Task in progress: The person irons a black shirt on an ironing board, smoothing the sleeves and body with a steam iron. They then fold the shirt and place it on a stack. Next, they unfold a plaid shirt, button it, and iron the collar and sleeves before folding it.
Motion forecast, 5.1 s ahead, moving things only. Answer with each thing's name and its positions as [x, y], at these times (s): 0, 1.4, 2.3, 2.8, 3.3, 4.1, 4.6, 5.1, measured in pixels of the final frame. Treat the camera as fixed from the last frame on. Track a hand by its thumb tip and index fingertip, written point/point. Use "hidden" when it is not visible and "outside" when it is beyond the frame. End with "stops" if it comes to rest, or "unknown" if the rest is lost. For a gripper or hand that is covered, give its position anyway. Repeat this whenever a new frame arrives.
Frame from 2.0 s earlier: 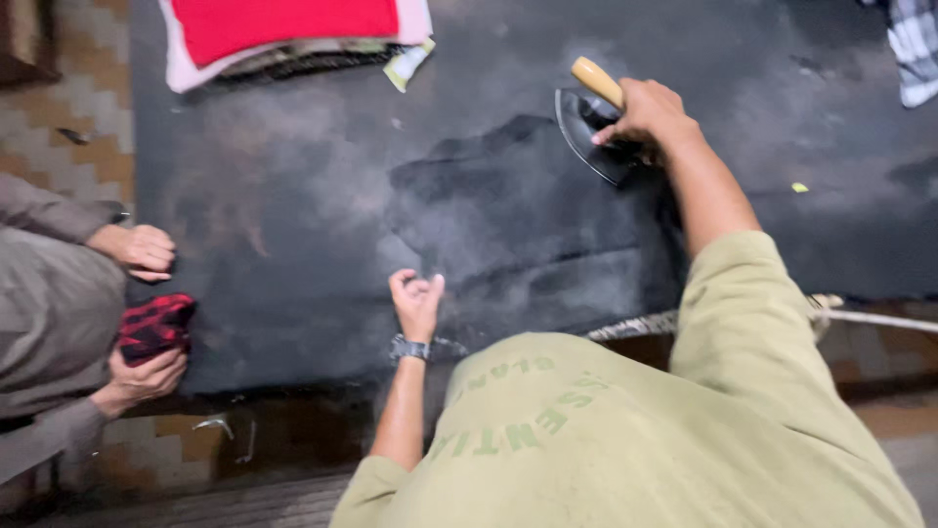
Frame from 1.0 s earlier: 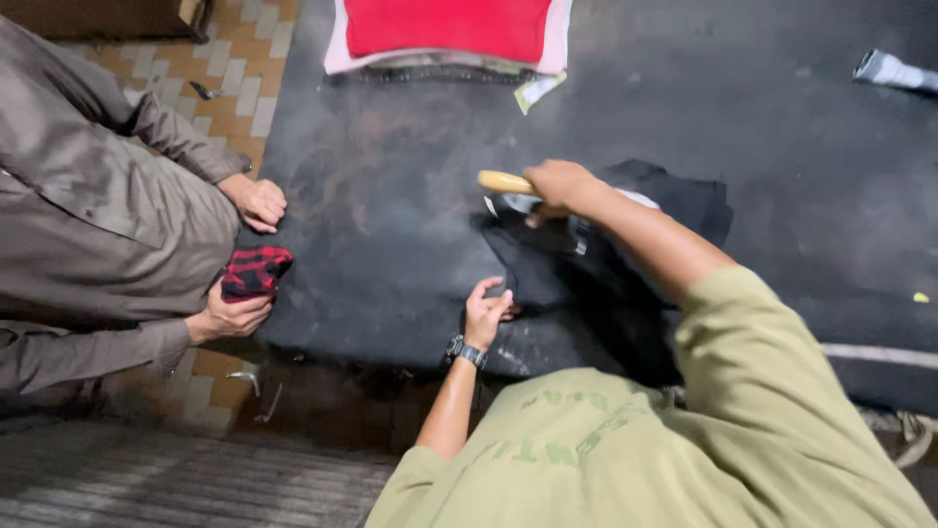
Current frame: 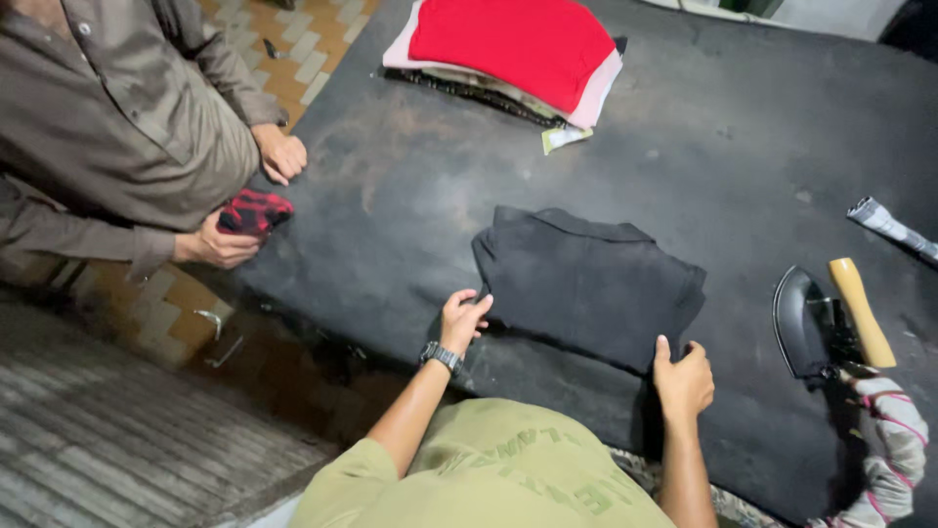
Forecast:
black collared shirt: [586, 289] [518, 54] [498, 54] stops
black and white plaid shirt: [894, 232] [894, 232] [894, 232] [894, 232] outside [590, 296] [599, 247] [598, 335]
left hand: [490, 298]/[478, 295] [441, 57]/[436, 62] [601, 345]/[607, 318] [596, 336]/[593, 302] [593, 326]/[587, 296] [533, 281]/[510, 264] [532, 247]/[527, 221] [495, 232]/[537, 218]
right hand: [661, 339]/[691, 346] [570, 92]/[577, 109] [589, 344]/[597, 347] [897, 277]/[900, 279] outside [737, 453]/[734, 436] [639, 370]/[645, 338] [901, 394]/outside

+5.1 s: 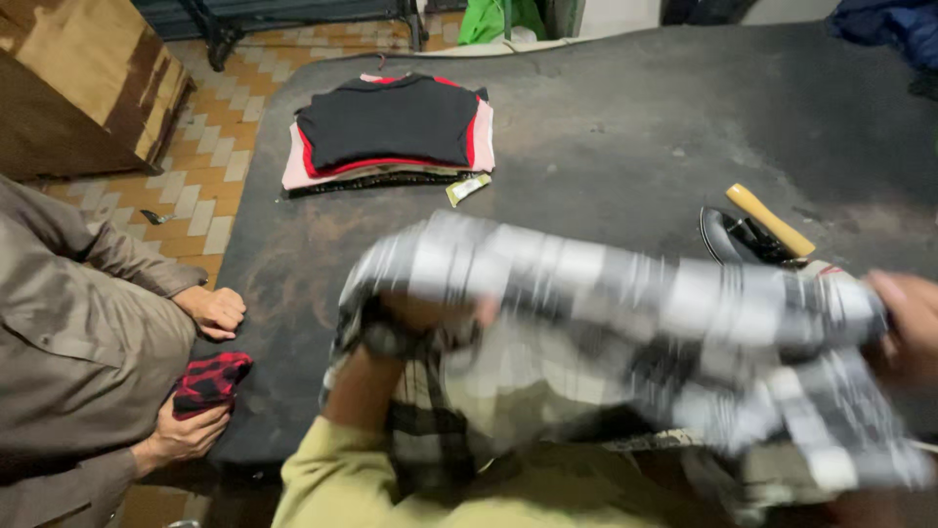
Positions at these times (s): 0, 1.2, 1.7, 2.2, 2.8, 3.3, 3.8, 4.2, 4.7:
black and white plaid shirt: [616, 323] [559, 317] [561, 321] [562, 314] [549, 311] [544, 307] [556, 332] [556, 334] [565, 326]
left hand: [475, 282]/[508, 253] [379, 379]/[364, 379] [366, 379]/[361, 376] [530, 377]/[531, 357] [369, 281]/[356, 277] [500, 379]/[486, 376] [497, 435]/[486, 433] [494, 439]/[481, 443] [509, 301]/[491, 300]
right hand: [845, 258]/[887, 230] [750, 349]/[776, 337] [769, 381]/[775, 382] [654, 382]/[657, 365] [756, 277]/[779, 261] [604, 394]/[614, 398] [677, 428]/[681, 428] [688, 432]/[693, 435] [620, 300]/[631, 292]

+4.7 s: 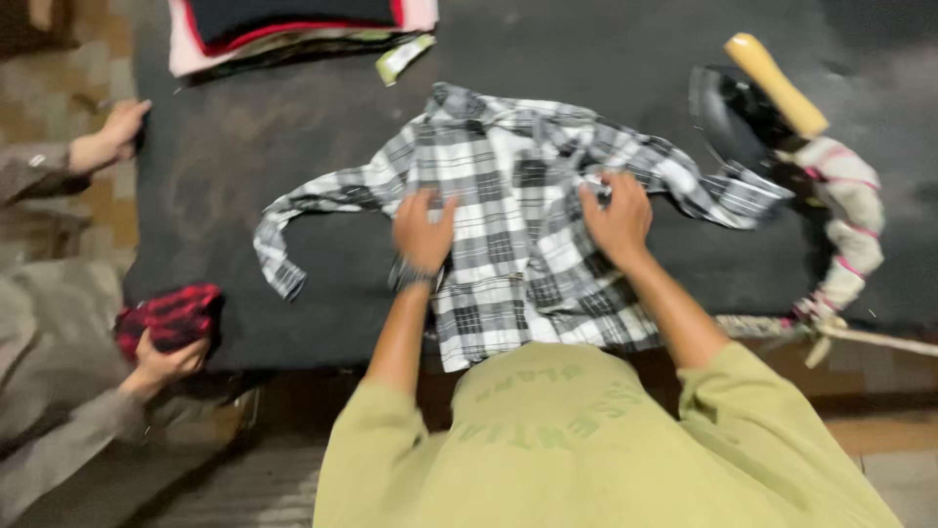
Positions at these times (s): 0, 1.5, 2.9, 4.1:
black and white plaid shirt: [516, 227] [511, 225] [515, 215] [530, 206]
left hand: [454, 200]/[436, 199] [410, 120]/[411, 113] [385, 120]/[378, 128] [525, 267]/[513, 256]
right hand: [583, 191]/[598, 179] [577, 114]/[582, 99] [614, 74]/[625, 80] [548, 268]/[560, 255]

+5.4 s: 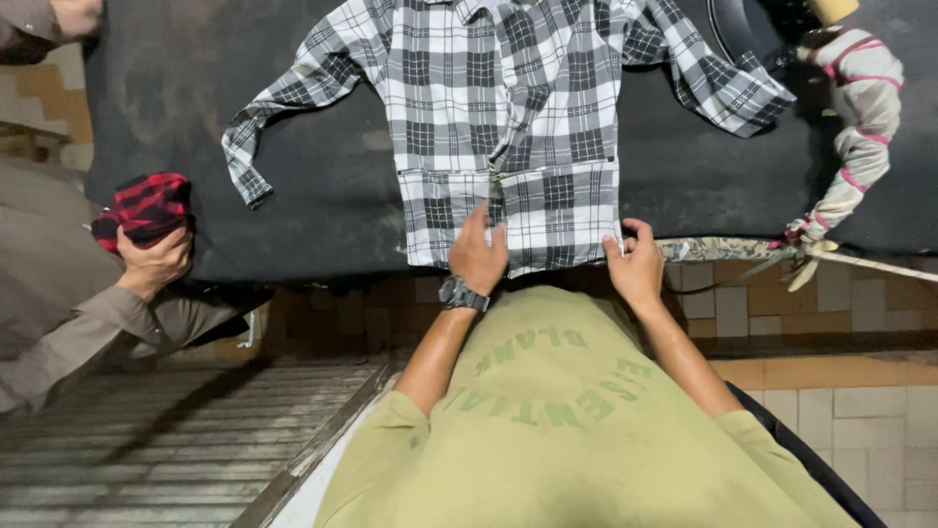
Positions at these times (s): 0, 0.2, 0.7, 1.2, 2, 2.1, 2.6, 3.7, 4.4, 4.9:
black and white plaid shirt: [501, 125] [502, 127] [509, 118] [515, 117] [521, 120] [520, 120] [521, 118] [498, 122] [513, 107] [510, 106]
left hand: [498, 226]/[478, 198] [434, 231]/[407, 221] [438, 251]/[411, 258] [494, 70]/[480, 54] outside outside outside outside [461, 28]/[439, 34] [461, 67]/[456, 36]
right hand: [607, 240]/[628, 224] [605, 235]/[625, 226] [612, 231]/[632, 233] [497, 159]/[527, 150] [526, 185]/[542, 148] [524, 183]/[541, 145] [518, 185]/[537, 128] [487, 52]/[495, 31] [485, 122]/[510, 97] [500, 149]/[530, 118]

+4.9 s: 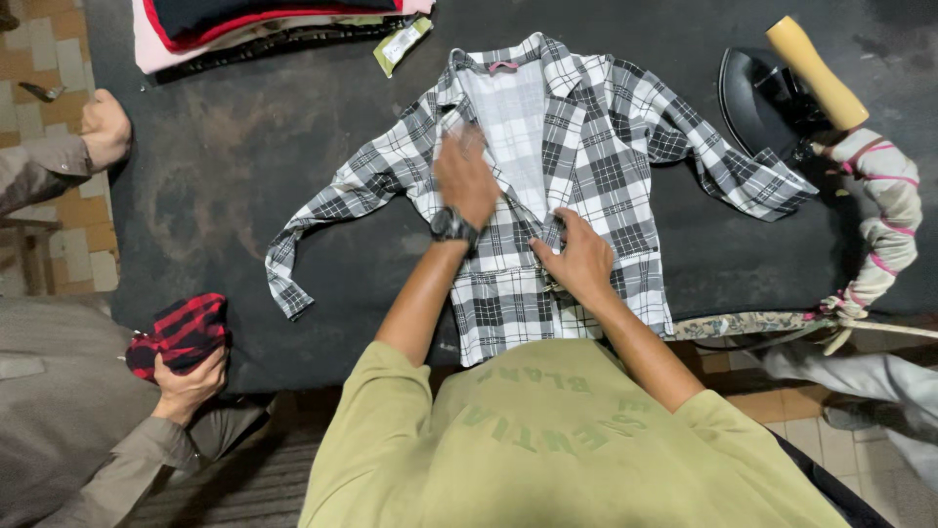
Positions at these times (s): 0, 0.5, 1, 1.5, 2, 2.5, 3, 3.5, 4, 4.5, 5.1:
left hand: [487, 167]/[482, 142] [527, 228]/[536, 221] [534, 231]/[539, 219] [529, 251]/[536, 244] [517, 188]/[501, 162] [529, 117]/[523, 92] [530, 50]/[526, 41] [537, 45]/[535, 24] [617, 141]/[618, 93] [472, 124]/[497, 113] [450, 215]/[438, 205]
right hand: [534, 244]/[560, 212] [554, 246]/[562, 251] [548, 241]/[553, 250] [543, 243]/[554, 246] [525, 245]/[536, 208] [512, 256]/[524, 209] [516, 261]/[525, 220] [542, 249]/[546, 227] [840, 183]/[848, 173] [634, 166]/[623, 146] [615, 112]/[602, 91]

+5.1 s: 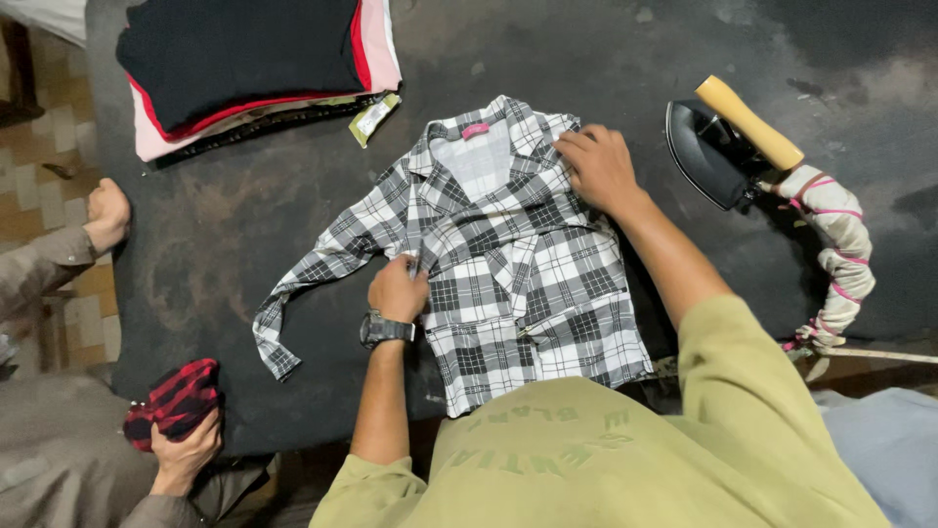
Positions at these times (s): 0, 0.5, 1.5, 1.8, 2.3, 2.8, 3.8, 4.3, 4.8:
left hand: [427, 271]/[416, 261] [373, 249]/[367, 237] [368, 228]/[362, 232] [367, 234]/[354, 228] outside outside [379, 414]/[347, 432] [455, 365]/[416, 355] [422, 413]/[381, 417]
right hand: [573, 165]/[558, 148] [586, 142]/[578, 124] [557, 201]/[562, 168] [556, 200]/[561, 167] [552, 197]/[555, 163] [547, 196]/[551, 161] [545, 207]/[550, 172] [500, 284]/[499, 245] [504, 431]/[486, 401]

